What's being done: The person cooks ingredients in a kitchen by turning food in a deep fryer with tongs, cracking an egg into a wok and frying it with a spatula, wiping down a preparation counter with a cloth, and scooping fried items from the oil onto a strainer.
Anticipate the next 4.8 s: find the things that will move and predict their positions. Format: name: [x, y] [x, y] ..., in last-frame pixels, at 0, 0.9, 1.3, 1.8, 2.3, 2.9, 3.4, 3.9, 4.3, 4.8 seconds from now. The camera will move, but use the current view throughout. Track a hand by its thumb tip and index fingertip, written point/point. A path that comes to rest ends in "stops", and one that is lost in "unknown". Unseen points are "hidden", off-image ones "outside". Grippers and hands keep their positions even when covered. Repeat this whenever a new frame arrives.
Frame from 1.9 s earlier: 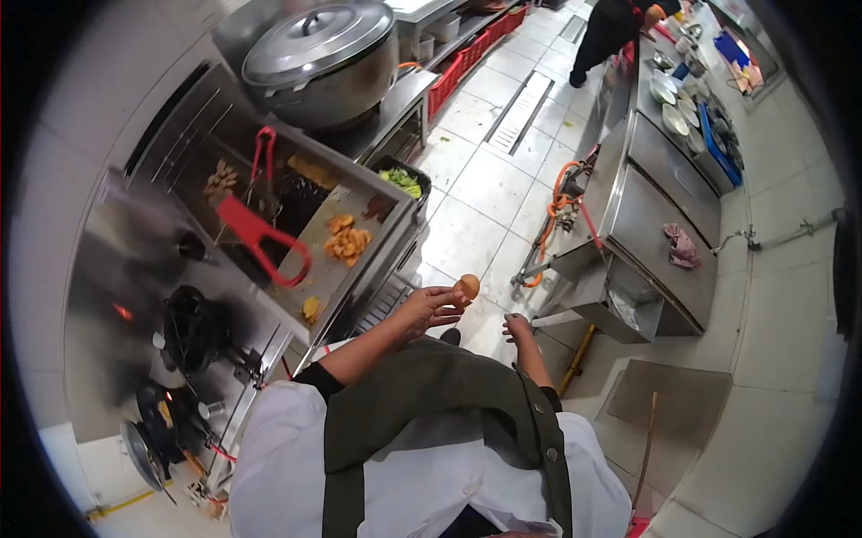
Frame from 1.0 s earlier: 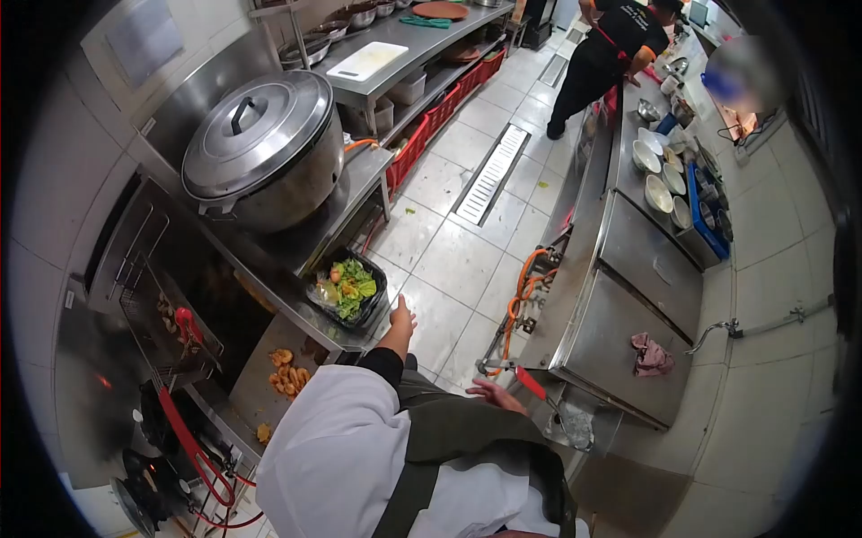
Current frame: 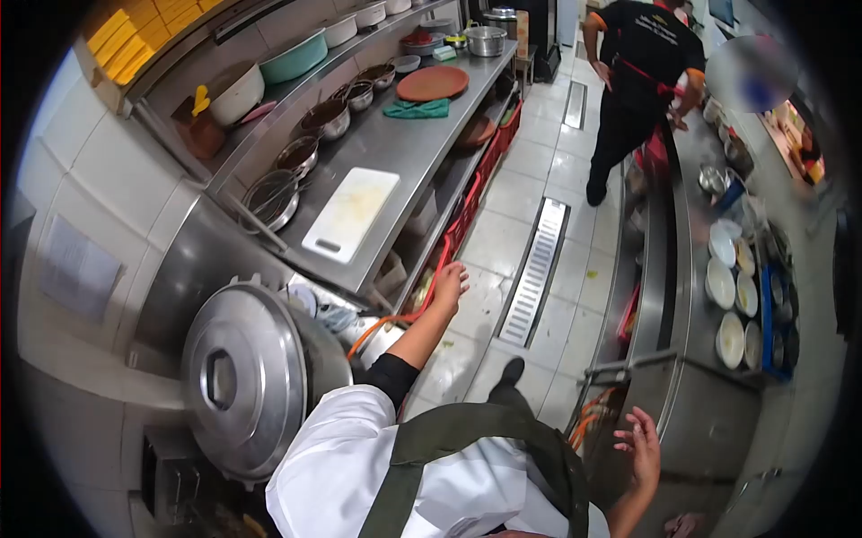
green cloth: [418, 109] [425, 115] [427, 123] [393, 135] [384, 185] [383, 157] stops
wire mesh strainer: [269, 200] [269, 200] [269, 200] [269, 200] [269, 200] [267, 200] [275, 186] [444, 536] outside outside
all-metal tongs: hidden hidden hidden hidden hidden [287, 177] [312, 157] [322, 454] outside outside
left hand: [459, 265]/[461, 264] [414, 109]/[408, 106] [420, 120]/[415, 118] [416, 116]/[402, 112] [381, 197]/[384, 204] [303, 183]/[308, 180] [339, 217]/[348, 213] [534, 465]/[527, 456] outside/[517, 531] outside
right hand: [637, 426]/[637, 411] [479, 107]/[476, 104] [430, 105]/[429, 115] [387, 119]/[387, 135] [373, 156]/[374, 157] [298, 178]/[297, 172] [342, 140]/[343, 150] [329, 397]/[338, 404] outside outside

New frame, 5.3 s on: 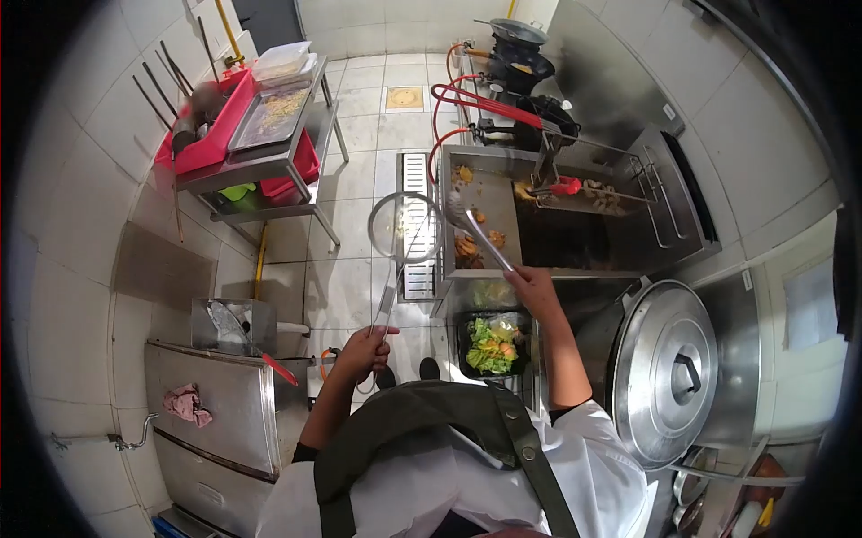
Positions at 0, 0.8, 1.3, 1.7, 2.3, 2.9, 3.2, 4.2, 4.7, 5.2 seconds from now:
wire mesh strainer: [405, 227] [399, 210] [398, 206] [434, 208] [422, 205] [426, 210] [435, 209] [412, 204] [405, 205] [415, 207]
all-metal tongs: [482, 239] [497, 252] [495, 253] [476, 236] [526, 255] [486, 233] [502, 227] [508, 221] [480, 228] [491, 218]
fried shrimp: [466, 247] [397, 217] [397, 214] [432, 218] [415, 215] [420, 220] [429, 218] [405, 214] [400, 215] [411, 216]
fried shrimp: [471, 216] [471, 216] [471, 216] [471, 216] [471, 216] [471, 216] [471, 216] [471, 216] [460, 210] [461, 184]
left hand: [383, 327]/[396, 333] [370, 311]/[384, 319] [374, 300]/[388, 308] [399, 297]/[410, 307] [388, 296]/[401, 305] [394, 297]/[407, 306] [396, 296]/[409, 306] [382, 293]/[396, 301] [378, 294]/[392, 302] [391, 294]/[404, 302]
right hand: [504, 277]/[506, 271] [527, 268]/[531, 264] [524, 275]/[525, 271] [508, 266]/[515, 255] [535, 276]/[544, 272] [511, 269]/[520, 258] [521, 263]/[531, 251] [523, 247]/[531, 249] [490, 252]/[500, 249] [513, 253]/[520, 244]

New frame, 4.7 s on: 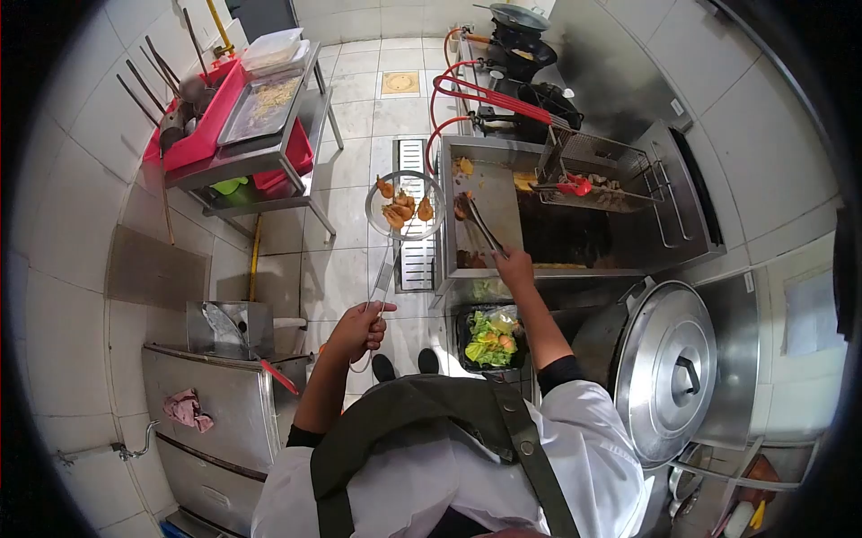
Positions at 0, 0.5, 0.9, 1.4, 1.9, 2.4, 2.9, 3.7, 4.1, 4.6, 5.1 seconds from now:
wire mesh strainer: [405, 206] [416, 207] [445, 213] [409, 220] [415, 249] [418, 261] [595, 380] [693, 478] [693, 469] stops
all-metal tongs: [483, 226] [496, 219] [510, 223] [485, 218] [486, 221] [497, 242] [652, 446] outside [677, 498] hidden hidden
fried shrimp: [399, 211] [409, 215] [448, 230] [425, 252] [402, 302] [408, 323] [638, 472] [707, 520] [713, 505] [711, 495] hidden
fried shrimp: [462, 207] [464, 182] [449, 208] [412, 209] [420, 241] [421, 254] [616, 381] hidden hidden hidden hidden
left hand: [379, 302]/[393, 310] [393, 302]/[406, 309] [409, 313]/[424, 321] [391, 331]/[403, 336] [383, 363]/[394, 365] [384, 373]/[395, 379] [467, 439]/[466, 443] [671, 500]/[664, 505] [675, 483]/[664, 494] [623, 456]/[615, 456] [508, 123]/[522, 87]
right hand: [494, 252]/[503, 248] [519, 256]/[526, 246] [527, 257]/[536, 243] [499, 247]/[507, 236] [491, 244]/[502, 245] [510, 285]/[519, 276] [624, 500]/[633, 484] outside [679, 506]/[673, 504] outside [610, 349]/[628, 324]

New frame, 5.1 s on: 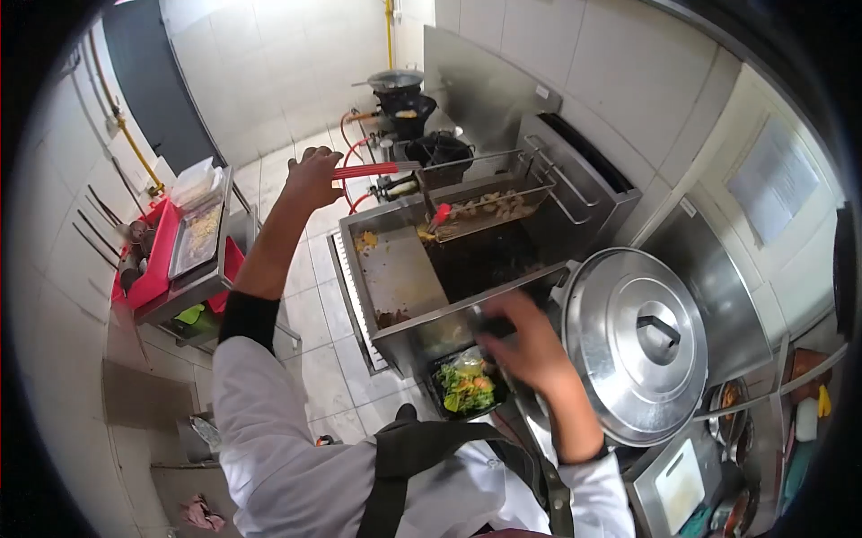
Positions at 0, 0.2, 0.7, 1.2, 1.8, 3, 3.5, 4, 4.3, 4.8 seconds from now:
red-handled tongs: [438, 219] [430, 223] [510, 196] [534, 249] [546, 267] [497, 246] [457, 259] [448, 254] [457, 266] [481, 269]
flat yellow fried piece: [426, 233] [426, 233] [426, 233] [426, 233] [426, 233] [426, 233] [426, 233] [434, 239] [437, 247] [463, 255]
left hand: [340, 191]/[340, 156] [330, 191]/[335, 167] [289, 164]/[289, 147] [308, 250]/[311, 244] [294, 232]/[297, 228] [270, 279]/[278, 275] [264, 283]/[272, 280] [256, 313]/[264, 309] [271, 320]/[280, 317] [300, 329]/[300, 327]
right hand: [488, 344]/[495, 313] [440, 215]/[441, 201] [543, 226]/[560, 211] [535, 244]/[543, 246] [542, 263]/[548, 265] [496, 255]/[497, 255] [462, 260]/[465, 270] [454, 260]/[456, 269] [464, 273]/[466, 286] [499, 275]/[499, 276]

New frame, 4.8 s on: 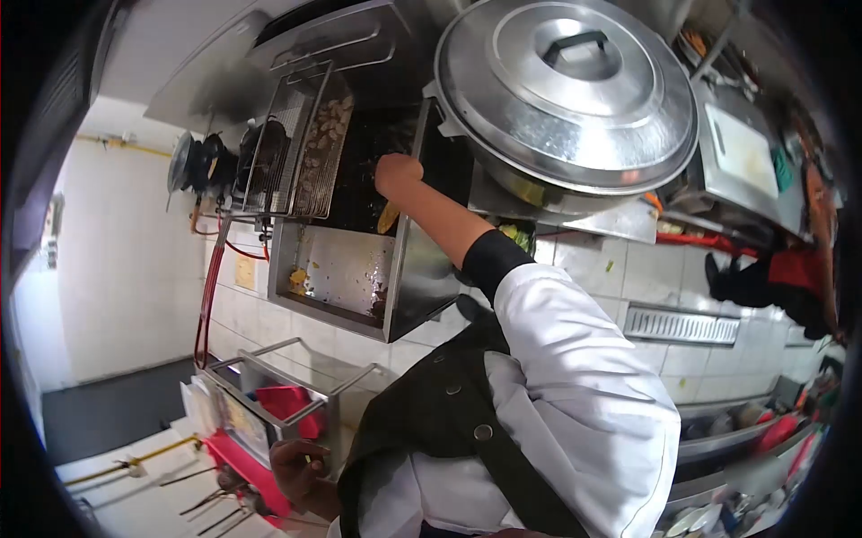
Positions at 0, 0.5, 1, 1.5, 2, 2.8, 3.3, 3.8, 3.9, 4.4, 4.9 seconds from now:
red-handled tongs: [367, 196] [390, 168] [374, 137] [404, 131] [372, 119] [360, 282] [374, 274] [781, 140] [777, 121] [767, 104] [392, 182]
flat yellow fried piece: [351, 197] [379, 170] stops
small golden fried roll: hidden hidden hidden hidden [344, 140] [301, 291] [307, 256] [783, 75] [775, 70] [717, 31] hidden
left hand: [319, 460]/[321, 450] [335, 440]/[337, 425] [311, 416]/[316, 408] [305, 415]/[308, 407] [306, 407]/[309, 401] [291, 424]/[296, 420] [306, 408]/[311, 402] [518, 346]/[519, 338] [555, 341]/[562, 334] [573, 363]/[575, 353] [374, 418]/[382, 408]
right hand: [388, 180]/[390, 179] [398, 189]/[401, 186] [373, 124]/[390, 112] [411, 122]/[417, 118] [379, 104]/[397, 93] [386, 285]/[390, 274] [424, 283]/[433, 273] [798, 185]/[795, 188] [790, 149]/[790, 156] [791, 143]/[795, 164] [465, 194]/[483, 187]

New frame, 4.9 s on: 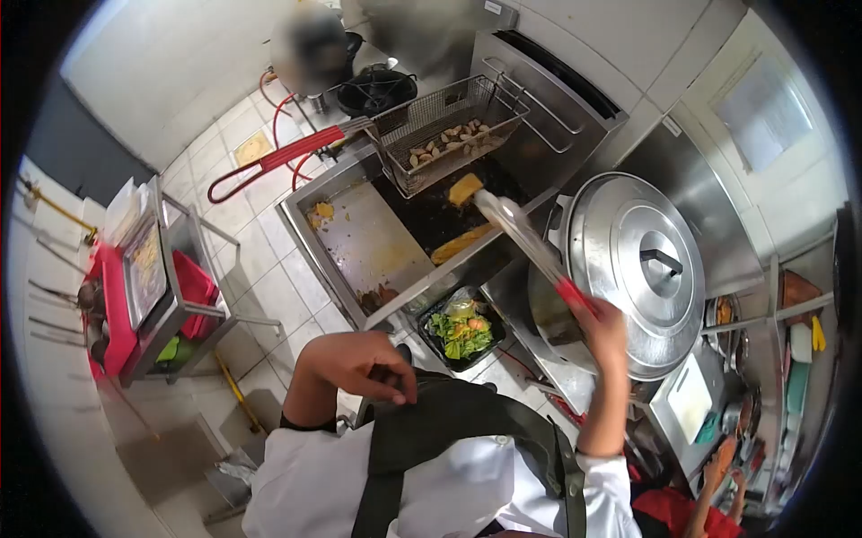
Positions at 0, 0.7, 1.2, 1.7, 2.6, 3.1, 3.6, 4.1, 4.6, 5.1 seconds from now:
red-handled tongs: [533, 249] [466, 199] [440, 219] [281, 247] [198, 152] [196, 132] [206, 98] [199, 108] [197, 103] [194, 99]
metal spatula: hidden hidden hidden hidden hidden [362, 77] [314, 35] [318, 40] [318, 44] [320, 48]
left hand: [399, 402]/[409, 398] [253, 363]/[264, 360] [261, 365]/[271, 361] [285, 271]/[307, 283] [200, 165]/[201, 171] [193, 140]/[195, 147] [201, 108]/[202, 114] [197, 116]/[199, 121] [193, 113]/[197, 118] [191, 109]/[194, 114]
right hand: [576, 303]/[578, 305] [473, 200]/[469, 207] [459, 251]/[462, 269] [298, 276]/[298, 285] [288, 108]/[293, 110] [340, 94]/[342, 97] [315, 45]/[318, 49] [327, 38]/[332, 39] [331, 35]/[336, 37] [327, 46]/[334, 47]

